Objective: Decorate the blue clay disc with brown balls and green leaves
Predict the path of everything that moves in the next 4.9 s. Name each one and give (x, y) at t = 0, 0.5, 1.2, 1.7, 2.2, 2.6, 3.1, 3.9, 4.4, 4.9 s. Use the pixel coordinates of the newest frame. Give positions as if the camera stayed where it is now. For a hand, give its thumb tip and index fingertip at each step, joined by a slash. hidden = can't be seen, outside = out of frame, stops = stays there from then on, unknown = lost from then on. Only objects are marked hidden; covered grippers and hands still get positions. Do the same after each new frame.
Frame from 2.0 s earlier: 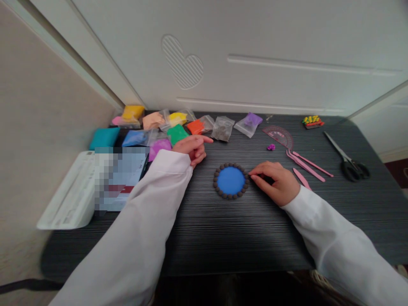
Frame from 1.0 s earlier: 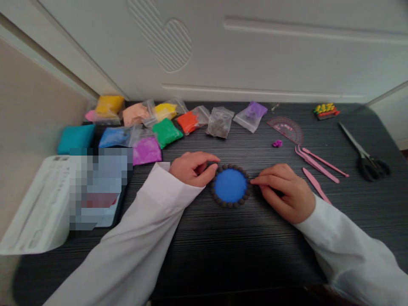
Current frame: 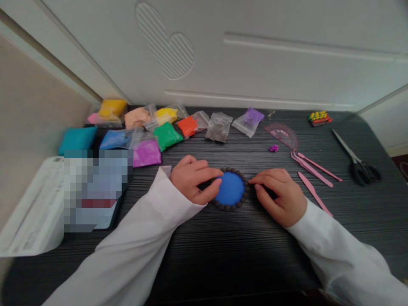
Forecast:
left hand: (220, 181)/(223, 174) (224, 192)/(225, 186) (224, 192)/(225, 186) (225, 192)/(225, 186) (225, 192)/(224, 186) (225, 192)/(225, 186) (226, 191)/(225, 185) (226, 187)/(230, 167) (226, 187)/(230, 166) (225, 185)/(227, 166)
right hand: (259, 188)/(249, 183) (257, 188)/(248, 183) (254, 188)/(246, 179) (251, 188)/(244, 174) (249, 189)/(242, 174) (246, 188)/(240, 169) (242, 186)/(238, 165) (239, 187)/(234, 168) stops

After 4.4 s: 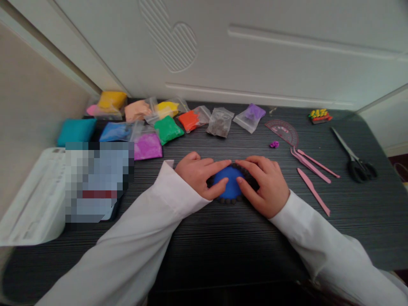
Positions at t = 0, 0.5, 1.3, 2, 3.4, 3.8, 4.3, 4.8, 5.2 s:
left hand: (227, 181)/(231, 161) (225, 179)/(227, 161) (220, 173)/(221, 160) (221, 169)/(218, 166) (221, 169)/(217, 167) (222, 170)/(217, 166) (220, 169)/(218, 165) (203, 148)/(202, 152) (203, 153)/(203, 157)
right hand: (240, 181)/(237, 164) (241, 181)/(236, 164) (241, 181)/(237, 165) (242, 179)/(237, 165) (244, 179)/(239, 165) (244, 179)/(238, 165) (244, 178)/(238, 166) (260, 166)/(252, 160) (276, 163)/(265, 158)

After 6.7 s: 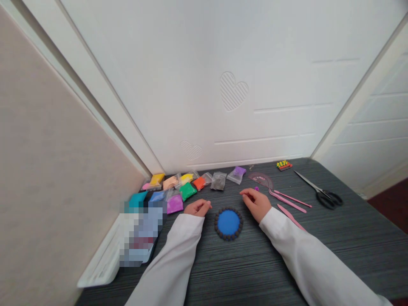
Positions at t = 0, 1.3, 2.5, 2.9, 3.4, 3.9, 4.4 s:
clear bag of brown clay: (219, 181) (219, 181) (208, 177) (219, 187) (219, 190) stops
left hand: (210, 201)/(211, 208) (200, 203)/(199, 195) (202, 183)/(202, 182) (213, 190)/(209, 190) (216, 191)/(216, 193) (219, 195)/(218, 192) (221, 194)/(218, 194)
right hand: (246, 195)/(241, 194) (258, 191)/(255, 186) (255, 188)/(253, 183) (234, 190)/(233, 185) (231, 191)/(231, 191) (230, 193)/(230, 194) (229, 196)/(228, 194)

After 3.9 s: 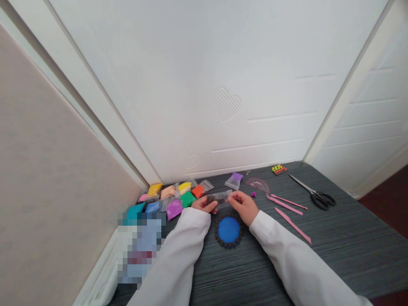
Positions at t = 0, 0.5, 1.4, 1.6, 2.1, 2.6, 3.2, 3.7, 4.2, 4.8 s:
left hand: (219, 202)/(217, 199) (220, 202)/(217, 201) (221, 203)/(219, 204) (220, 203)/(218, 205) (220, 203)/(218, 205) (220, 202)/(218, 204) (220, 203)/(218, 201) (218, 200)/(217, 198) (214, 200)/(212, 207) (214, 202)/(214, 200)
right hand: (229, 200)/(229, 201) (228, 203)/(226, 201) (229, 202)/(230, 204) (229, 202)/(230, 203) (229, 202)/(230, 203) (228, 202)/(229, 203) (229, 200)/(230, 201) (231, 200)/(231, 201) (230, 203)/(232, 193) (231, 198)/(229, 194)

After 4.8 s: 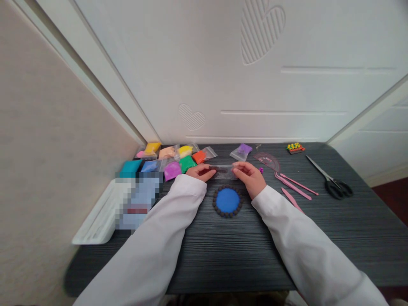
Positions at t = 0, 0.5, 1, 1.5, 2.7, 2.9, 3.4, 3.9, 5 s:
left hand: (215, 171)/(215, 169) (217, 172)/(215, 169) (216, 171)/(214, 173) (217, 173)/(213, 175) (220, 176)/(212, 177) (220, 177)/(214, 179) (219, 177)/(215, 179) (220, 178)/(216, 179) (216, 171)/(214, 166)

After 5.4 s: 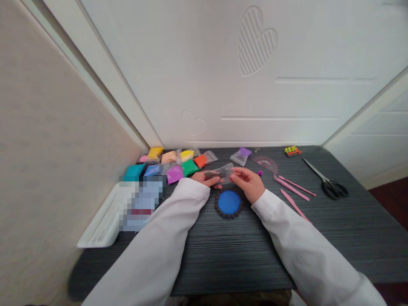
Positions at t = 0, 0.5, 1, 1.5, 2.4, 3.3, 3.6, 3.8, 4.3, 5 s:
clear bag of brown clay: (221, 175) (232, 166) (233, 165) (234, 164) (225, 152) (225, 152) hidden hidden hidden hidden
bag of green clay: (189, 167) (189, 167) (189, 167) (189, 167) (185, 168) (224, 180) (220, 152) (216, 136) (216, 113) (216, 133)
left hand: (222, 179)/(220, 175) (171, 148)/(178, 148) (198, 173)/(193, 160) (222, 194)/(218, 169) (194, 174)/(192, 164) (217, 190)/(229, 182) (212, 164)/(222, 147) (213, 148)/(218, 129) (222, 146)/(222, 139) (220, 150)/(221, 156)
right hand: (232, 177)/(231, 171) (241, 169)/(242, 166) (241, 171)/(244, 167) (240, 168)/(244, 169) (240, 168)/(243, 159) (240, 177)/(233, 174) (232, 157)/(229, 161) (229, 144)/(228, 150) (225, 147)/(225, 149) (224, 155)/(228, 158)

